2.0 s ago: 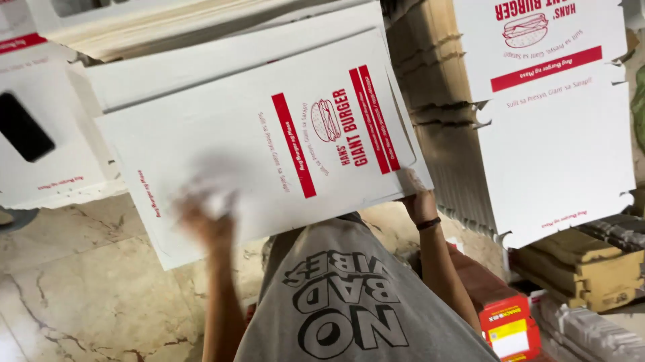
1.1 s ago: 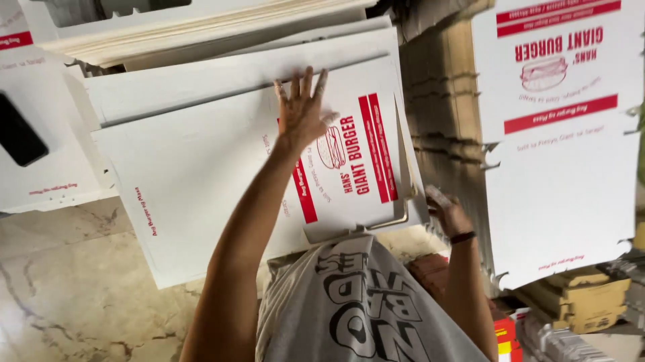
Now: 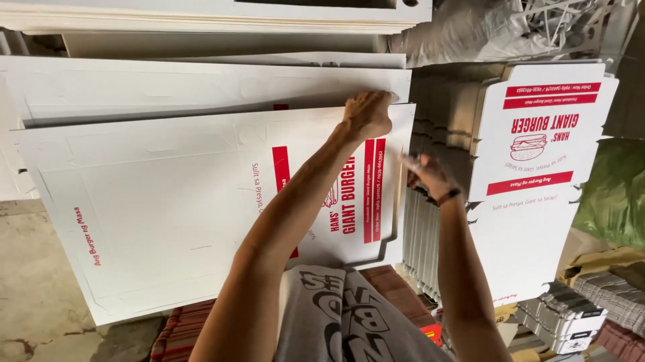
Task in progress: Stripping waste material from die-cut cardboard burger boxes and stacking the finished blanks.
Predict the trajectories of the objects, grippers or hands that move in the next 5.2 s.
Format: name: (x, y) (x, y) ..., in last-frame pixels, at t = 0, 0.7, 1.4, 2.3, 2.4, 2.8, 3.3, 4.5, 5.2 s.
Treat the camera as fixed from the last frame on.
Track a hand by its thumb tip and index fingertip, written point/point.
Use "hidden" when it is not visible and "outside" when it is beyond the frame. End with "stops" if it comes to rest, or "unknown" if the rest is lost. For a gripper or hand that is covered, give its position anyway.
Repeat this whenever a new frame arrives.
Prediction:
bundle of printed burger box blanks: (227, 206) (239, 207) (258, 209) (271, 197) (275, 199) (269, 199) (268, 204) (261, 216) (215, 208)
left hand: (377, 120)/(393, 98) (357, 199)/(367, 155) (263, 265)/(275, 236) (272, 268)/(301, 268) (276, 270)/(298, 269) (264, 260)/(305, 254) (273, 261)/(313, 242) (128, 294)/(172, 258) (143, 262)/(175, 257)
right hand: (404, 161)/(408, 167) (377, 152)/(409, 164) (450, 203)/(443, 197) (279, 266)/(271, 283) (282, 268)/(273, 288) (285, 262)/(290, 259) (287, 268)/(278, 282) (133, 304)/(139, 283) (131, 294)/(130, 313)

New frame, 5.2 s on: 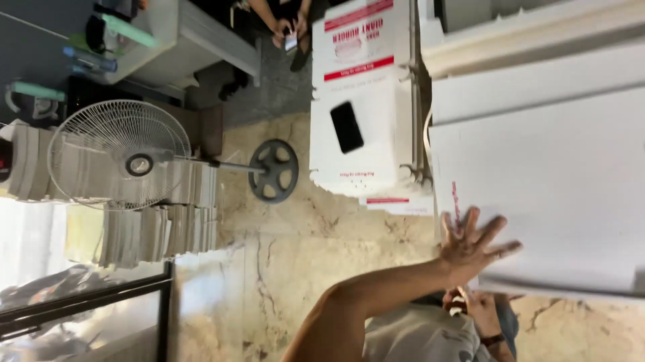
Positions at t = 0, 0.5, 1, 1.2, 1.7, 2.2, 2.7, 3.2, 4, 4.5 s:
bundle of printed burger box blanks: (574, 196) (577, 198) outside outside outside outside outside (636, 187) (640, 186) (605, 186)
left hand: (474, 248)/(520, 242) (490, 255)/(519, 240) (482, 231)/(519, 229) (579, 168)/(602, 121) outside outside (451, 190)/(447, 184) (515, 264)/(501, 248) outside outside
right hand: (455, 280)/(451, 298) (465, 288)/(462, 270) (459, 280)/(453, 290) (518, 282)/(503, 282) (542, 303)/(538, 305) (641, 306)/(641, 293) outside outside outside outside

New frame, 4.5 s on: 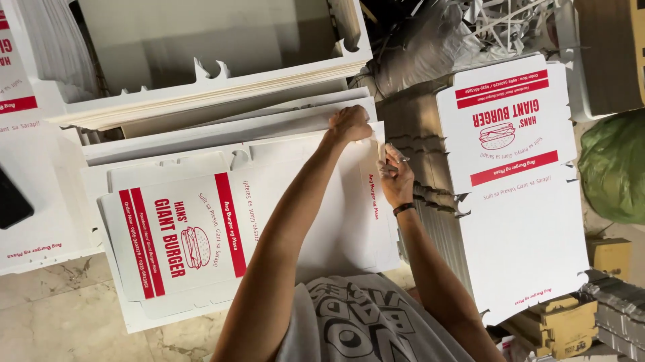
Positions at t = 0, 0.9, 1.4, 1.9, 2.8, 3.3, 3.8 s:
bundle of printed burger box blanks: (257, 219) (258, 216) (257, 219) (259, 216) (270, 215) (269, 223) (259, 218)
left hand: (364, 128)/(368, 122) (363, 217)/(368, 178) (359, 226)/(367, 193) (375, 248)/(380, 211) (368, 247)/(378, 211) (359, 250)/(379, 214) (358, 244)/(378, 215)
right hand: (376, 162)/(387, 149) (377, 158)/(387, 162) (384, 198)/(389, 196) (405, 226)/(412, 239) (396, 250)/(386, 271) (393, 252)/(383, 276) (390, 261)/(384, 276)

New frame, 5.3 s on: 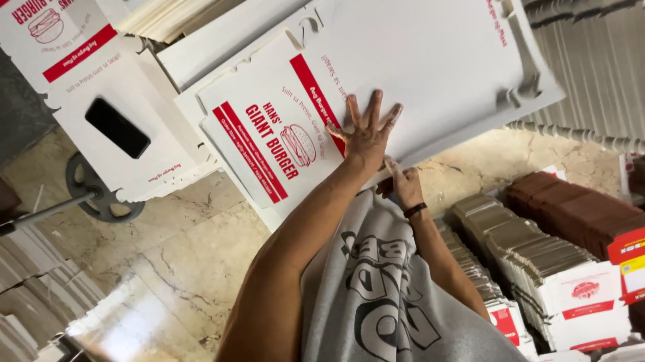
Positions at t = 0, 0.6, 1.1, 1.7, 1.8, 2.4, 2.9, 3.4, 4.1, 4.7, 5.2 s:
bundle of printed burger box blanks: (368, 96) (369, 88) (370, 92) (367, 92) (369, 84) (354, 103) (348, 103) (360, 93) stops
white cardboard waste frame bundle: hidden hidden hidden hidden hidden (357, 199) (386, 181) (388, 179) (393, 179) (353, 80) (360, 73)
left hand: (368, 155)/(397, 111) (360, 158)/(395, 132) (359, 160)/(377, 159) (355, 153)/(397, 148) (356, 157)/(395, 150) (205, 99)/(199, 85) (221, 140)/(176, 144) (259, 191)/(256, 193) (256, 201)/(254, 206) (89, 160)/(90, 160) (45, 132)/(44, 119)
right hand: (389, 163)/(378, 188) (385, 159)/(382, 189) (380, 162)/(376, 185) (387, 171)/(384, 188) (389, 169)/(387, 180) (537, 86)/(559, 70) (523, 10)/(527, 12) (514, 8)/(520, 10) (515, 5)/outside outside outside

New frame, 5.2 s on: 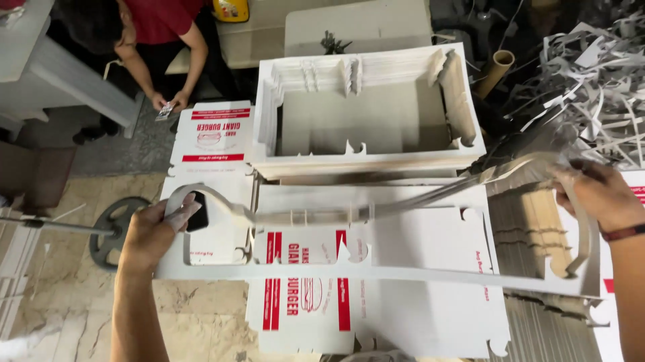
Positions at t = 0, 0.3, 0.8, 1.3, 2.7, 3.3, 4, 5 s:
bundle of printed burger box blanks: (373, 287) (373, 287) (373, 287) (373, 287) (356, 266) (338, 302) (516, 270) outside
white cardboard waste frame bundle: (373, 263) (370, 152) (358, 118) (368, 109) (353, 104) stops
left hand: (192, 207)/(193, 199) (210, 106)/(207, 101) (261, 134)/(250, 142) (268, 171)/(277, 159) (275, 286)/(251, 274) (222, 304)/(226, 280) (415, 184)/(405, 172) (577, 158)/(574, 157)
right hand: (547, 164)/(554, 170) (540, 54)/(545, 62) (464, 94)/(474, 94) (444, 165)/(443, 159) (463, 280)/(481, 273) (464, 325)/(472, 327) outside outside

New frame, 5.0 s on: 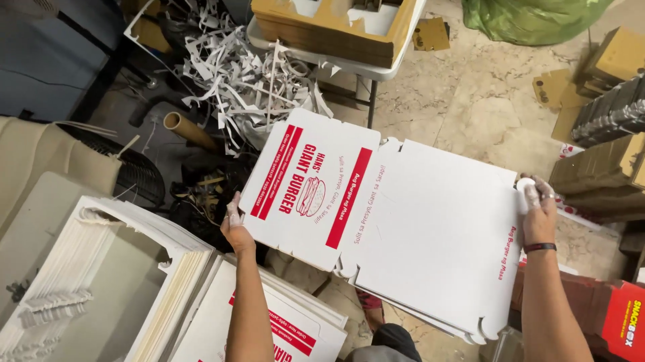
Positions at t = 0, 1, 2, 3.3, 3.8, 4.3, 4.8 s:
bundle of die-cut burger box sheets: (267, 327) outside outside outside outside outside outside
left hand: (229, 204)/(236, 194) (217, 311)/(201, 303) outside outside outside outside outside

